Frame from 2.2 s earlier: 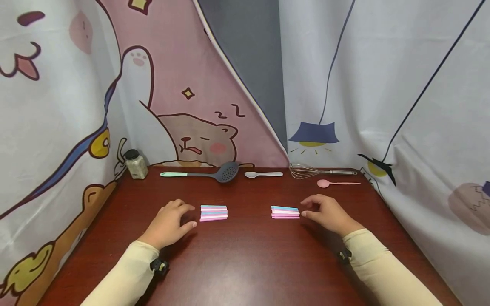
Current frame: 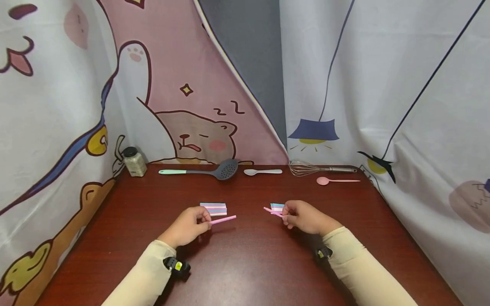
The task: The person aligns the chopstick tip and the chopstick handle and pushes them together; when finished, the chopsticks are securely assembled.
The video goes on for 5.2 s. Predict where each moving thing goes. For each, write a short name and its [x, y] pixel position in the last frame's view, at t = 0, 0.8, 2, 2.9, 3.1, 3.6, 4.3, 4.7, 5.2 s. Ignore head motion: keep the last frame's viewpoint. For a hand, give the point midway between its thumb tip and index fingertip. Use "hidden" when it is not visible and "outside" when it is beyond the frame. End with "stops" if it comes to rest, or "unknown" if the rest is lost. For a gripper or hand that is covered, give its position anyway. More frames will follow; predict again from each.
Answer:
pink chopstick handle: [223, 219] [232, 215] [234, 219] [233, 219] [232, 217] [232, 215] [233, 216] [233, 214] [204, 196]
pink chopstick tip: [276, 212] [259, 215] [259, 215] [256, 217] [256, 215] [258, 214] [258, 215] [258, 214] [227, 189]
left hand: [215, 226] [226, 219] [226, 222] [226, 223] [226, 220] [225, 217] [226, 219] [224, 217] [196, 201]
right hand: [291, 219] [271, 215] [271, 215] [270, 217] [269, 216] [272, 215] [272, 216] [272, 215] [285, 205]

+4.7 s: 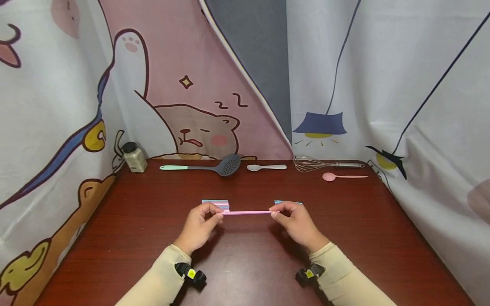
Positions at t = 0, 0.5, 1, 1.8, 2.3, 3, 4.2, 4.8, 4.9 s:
pink chopstick handle: [235, 212] [205, 194] [186, 192] [177, 198] [177, 200] [173, 202] stops
pink chopstick tip: [261, 212] [229, 187] [208, 185] [199, 188] stops
left hand: [226, 216] [197, 199] [178, 197] [170, 202] [172, 202] [208, 214] stops
right hand: [276, 213] [289, 203] [299, 206] [300, 213] [299, 213] [299, 214] [302, 219] stops

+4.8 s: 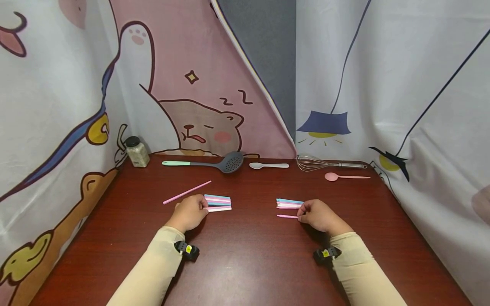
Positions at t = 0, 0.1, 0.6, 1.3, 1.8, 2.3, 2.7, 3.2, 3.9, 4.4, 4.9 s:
pink chopstick handle: [219, 207] [219, 207] [219, 207] [232, 204] [239, 205] [241, 208] [242, 210] [243, 211] [244, 211] [243, 207] [243, 206]
pink chopstick tip: [289, 217] [289, 217] [285, 211] [279, 204] [269, 206] stops
left hand: [212, 209] [212, 210] [213, 209] [224, 207] [230, 208] [232, 209] [233, 212] [234, 213] [235, 214] [233, 208] [233, 207]
right hand: [305, 220] [305, 220] [301, 215] [294, 205] [285, 205] stops

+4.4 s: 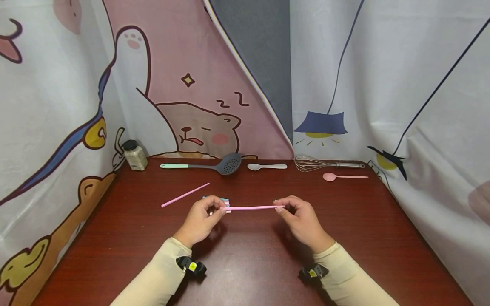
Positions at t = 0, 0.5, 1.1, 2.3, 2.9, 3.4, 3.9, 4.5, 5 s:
pink chopstick handle: [240, 208] [240, 207] [237, 208] [173, 190] [172, 196] stops
pink chopstick tip: [266, 207] [266, 207] [264, 208] [198, 183] stops
white chopstick handle: [227, 212] [227, 212] [227, 212] [227, 212] [227, 212] [227, 212] [227, 212] [214, 216] [212, 221]
left hand: [231, 210] [231, 209] [230, 209] [167, 192] [166, 199] [183, 196] [206, 209] [212, 216] [210, 220]
right hand: [280, 206] [282, 207] [281, 209] [292, 199] [297, 200] [299, 207] [299, 213] stops

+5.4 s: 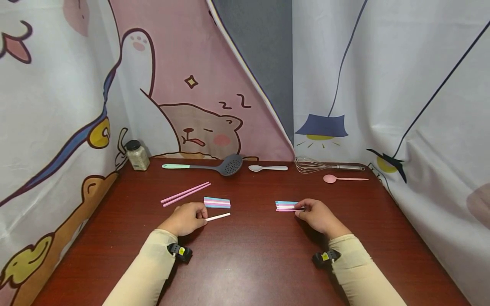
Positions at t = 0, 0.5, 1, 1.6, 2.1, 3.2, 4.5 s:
white chopstick handle: [217, 217] [218, 217] [218, 217] [217, 217] [221, 212] [238, 210] [240, 207]
white chopstick tip: [287, 208] [287, 208] [287, 209] [289, 211] [291, 206] [266, 209] [266, 207]
left hand: [210, 221] [210, 221] [210, 221] [211, 222] [214, 215] [229, 213] [230, 208]
right hand: [301, 212] [302, 212] [302, 213] [307, 215] [307, 212] [284, 212] [283, 209]

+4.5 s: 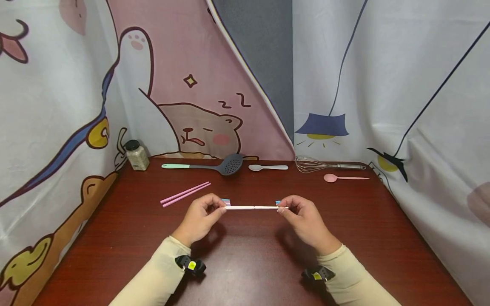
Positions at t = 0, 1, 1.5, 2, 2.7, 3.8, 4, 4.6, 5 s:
white chopstick handle: [240, 207] [239, 207] [239, 208] [238, 205] [177, 186] [174, 199] stops
white chopstick tip: [266, 207] [265, 208] [265, 208] [264, 204] [201, 178] [198, 187] stops
left hand: [230, 208] [231, 208] [231, 209] [227, 206] [170, 189] [167, 200] [169, 198] [211, 204] [212, 208]
right hand: [283, 209] [283, 210] [283, 210] [286, 205] [299, 198] [300, 202] [301, 206] [301, 212] [300, 213]

